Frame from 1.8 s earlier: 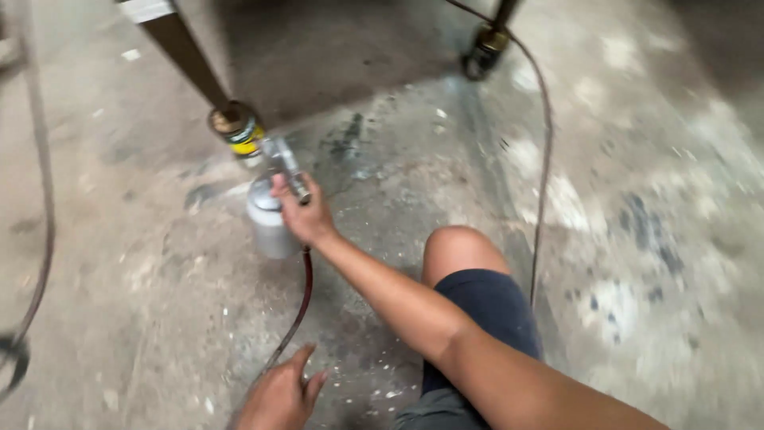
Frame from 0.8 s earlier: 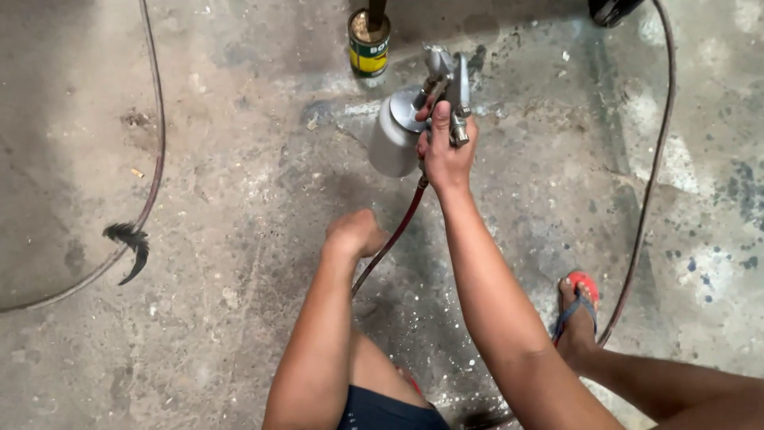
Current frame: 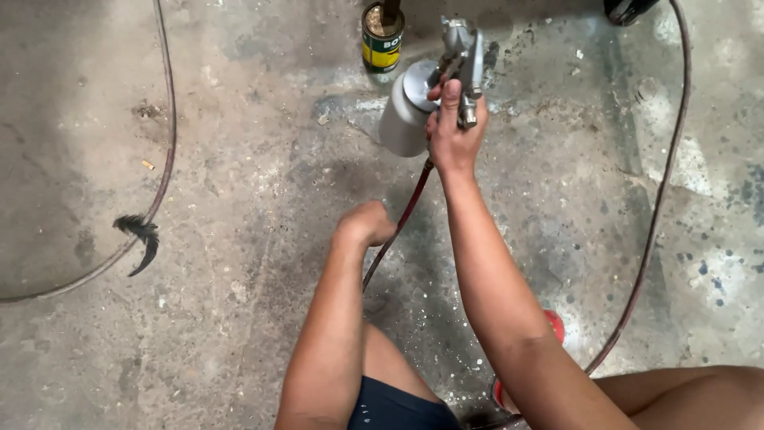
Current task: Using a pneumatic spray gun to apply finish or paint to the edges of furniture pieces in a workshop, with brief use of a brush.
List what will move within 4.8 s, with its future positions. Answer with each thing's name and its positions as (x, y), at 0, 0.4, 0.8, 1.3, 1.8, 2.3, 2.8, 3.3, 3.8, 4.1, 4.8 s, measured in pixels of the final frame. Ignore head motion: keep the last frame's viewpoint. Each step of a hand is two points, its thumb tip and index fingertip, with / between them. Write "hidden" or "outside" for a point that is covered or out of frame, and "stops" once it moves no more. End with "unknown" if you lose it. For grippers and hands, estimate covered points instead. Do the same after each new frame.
silver spray gun with paint cup: (434, 87) (423, 86) (425, 87) (443, 81) (429, 94) (412, 138) (428, 109) (420, 141) (440, 110) (442, 107) (432, 140)
dark red air hose: (398, 227) (405, 212) (408, 208) (412, 214) (404, 233) (403, 257) (407, 248) (411, 257) (414, 242) (415, 239) (422, 258)
left hand: (397, 228)/(383, 230) (396, 225)/(389, 223) (394, 225)/(390, 226) (395, 228)/(392, 232) (393, 227)/(386, 232) (392, 227)/(384, 225) (381, 226)/(382, 227) (384, 221)/(382, 221) (386, 223)/(383, 224) (388, 225)/(384, 225) (392, 222)/(391, 225)
right hand: (453, 85)/(442, 86) (440, 83)/(428, 79) (439, 85)/(428, 80) (461, 78)/(448, 76) (435, 100)/(429, 94) (417, 121)/(413, 139) (440, 99)/(424, 115) (425, 123)/(416, 144) (459, 104)/(443, 110) (461, 99)/(448, 104) (441, 116)/(428, 141)

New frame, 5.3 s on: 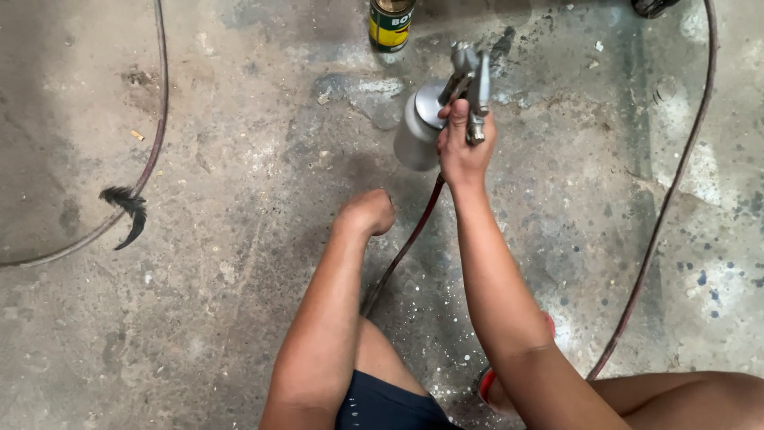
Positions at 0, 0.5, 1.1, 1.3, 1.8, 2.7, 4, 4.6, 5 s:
silver spray gun with paint cup: (445, 103) (437, 122) (450, 97) (436, 121) (429, 119) (424, 138) (460, 72) (462, 76) (442, 112)
dark red air hose: (413, 238) (416, 246) (410, 236) (410, 246) (413, 249) (410, 257) (414, 228) (415, 231) (425, 243)
right hand: (462, 97)/(448, 105) (455, 102)/(438, 121) (468, 97)/(456, 97) (450, 97)/(432, 121) (438, 104)/(428, 123) (434, 115)/(428, 135) (483, 75)/(466, 68) (483, 86)/(468, 78) (453, 94)/(438, 116)

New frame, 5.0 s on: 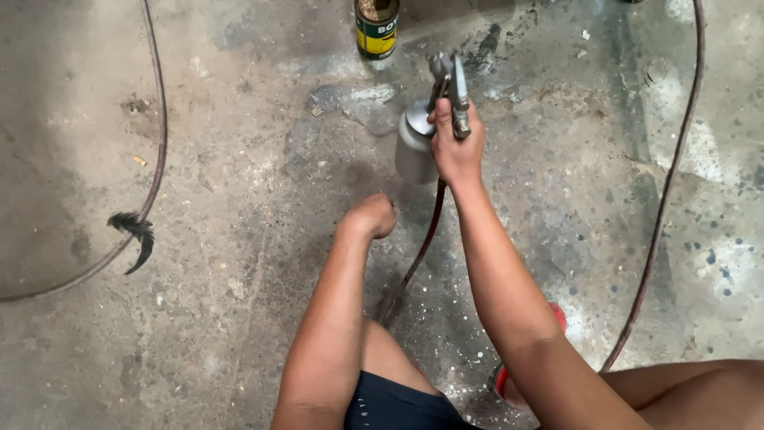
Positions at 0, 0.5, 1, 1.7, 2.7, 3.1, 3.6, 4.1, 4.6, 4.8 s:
silver spray gun with paint cup: (432, 115) (434, 110) (434, 105) (430, 78) (437, 65) (466, 76) (577, 124) (549, 81) (520, 40) (519, 38)
dark red air hose: (426, 244) (427, 243) (417, 239) (410, 230) (409, 223) (426, 216) (456, 253) (433, 265) (414, 263) (438, 201)
left hand: (388, 212)/(387, 212) (402, 210)/(399, 213) (402, 208)/(394, 215) (393, 213)/(389, 217) (381, 216)/(389, 211) (440, 225)/(435, 219) (453, 263)/(444, 273) (433, 289)/(428, 301) (417, 283)/(401, 288) (455, 199)/(415, 218)
right hand: (441, 96)/(429, 119) (442, 96)/(434, 115) (446, 96)/(434, 108) (446, 84)/(435, 82) (455, 62)/(441, 63) (505, 66)/(474, 65) (632, 100)/(594, 107) (580, 49)/(554, 61) outside/(519, 19) outside/(518, 23)

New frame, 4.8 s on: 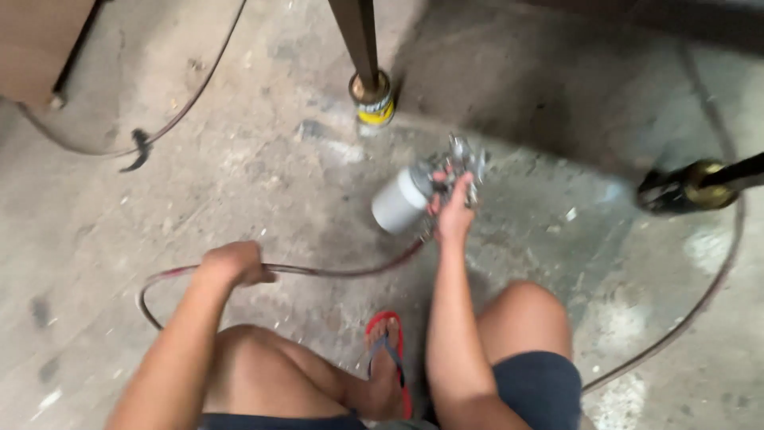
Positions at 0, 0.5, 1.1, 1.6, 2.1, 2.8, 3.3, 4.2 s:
silver spray gun with paint cup: (427, 185) (586, 245) (589, 205) (529, 119) (488, 137) (488, 152) (491, 155) (484, 172)
dark red air hose: (275, 268) (443, 186) (476, 179) (445, 271) (475, 302) (472, 324) (478, 320) (489, 318)
left hand: (280, 276)/(253, 267) (473, 219)/(459, 212) (516, 219)/(506, 204) (432, 270)/(434, 286) (481, 326)/(464, 322) (476, 344)/(451, 334) (482, 340)/(454, 326) (475, 333)/(455, 316)
right hand: (473, 169)/(441, 172) (650, 236)/(623, 234) (645, 184)/(602, 193) (595, 108)/(550, 106) (545, 118)/(497, 125) (530, 113)/(496, 130) (532, 119)/(499, 136) (520, 129)/(489, 149)

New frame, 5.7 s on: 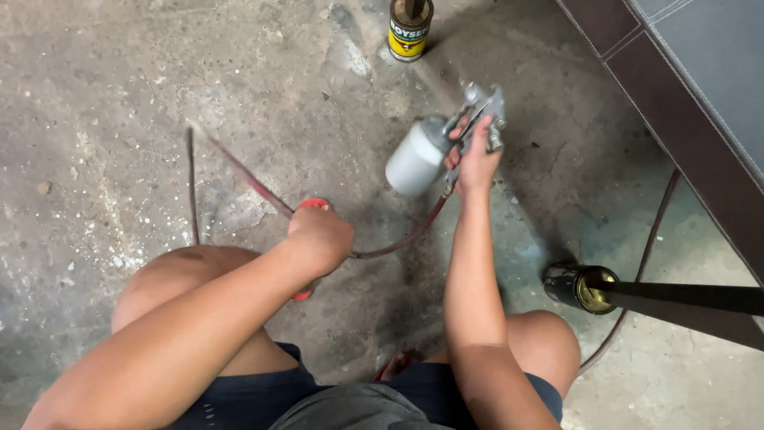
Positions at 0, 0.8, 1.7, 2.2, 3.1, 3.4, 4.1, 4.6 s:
silver spray gun with paint cup: (445, 139) (481, 207) (439, 176) (434, 162) (476, 172) (476, 184) (496, 194) (504, 194)
dark red air hose: (356, 254) (354, 248) (362, 282) (339, 254) (315, 186) (334, 162) (385, 166) (379, 161)
left hand: (326, 243)/(328, 246) (483, 368)/(517, 366) (379, 276)/(369, 250) (363, 244)/(348, 238) (371, 213)/(367, 218) (325, 159)/(337, 150) (357, 164)/(369, 170) (350, 155)/(350, 169)
right hand: (491, 118)/(462, 123) (509, 178)/(493, 186) (454, 145)/(442, 160) (464, 118)/(455, 131) (504, 158)/(492, 167) (495, 169)/(500, 196) (502, 197)/(496, 200) (507, 185)/(517, 198)

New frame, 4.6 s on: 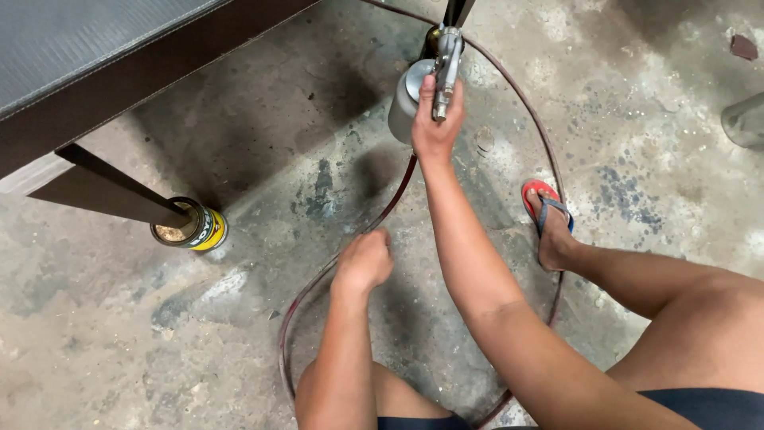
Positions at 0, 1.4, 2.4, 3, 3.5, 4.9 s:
silver spray gun with paint cup: (430, 86) (419, 120) (424, 121) (438, 77) (449, 79) (443, 116)
dark red air hose: (376, 223) (388, 238) (388, 234) (380, 229) (375, 233) (394, 248)
left hand: (375, 253)/(385, 254) (379, 262)/(383, 254) (387, 250)/(386, 259) (392, 254)/(381, 254) stops
right hand: (428, 80)/(429, 77) (410, 108)/(417, 128) (419, 111)/(420, 118) (430, 84)/(433, 84) (440, 83)/(445, 76) (431, 106)/(437, 118)

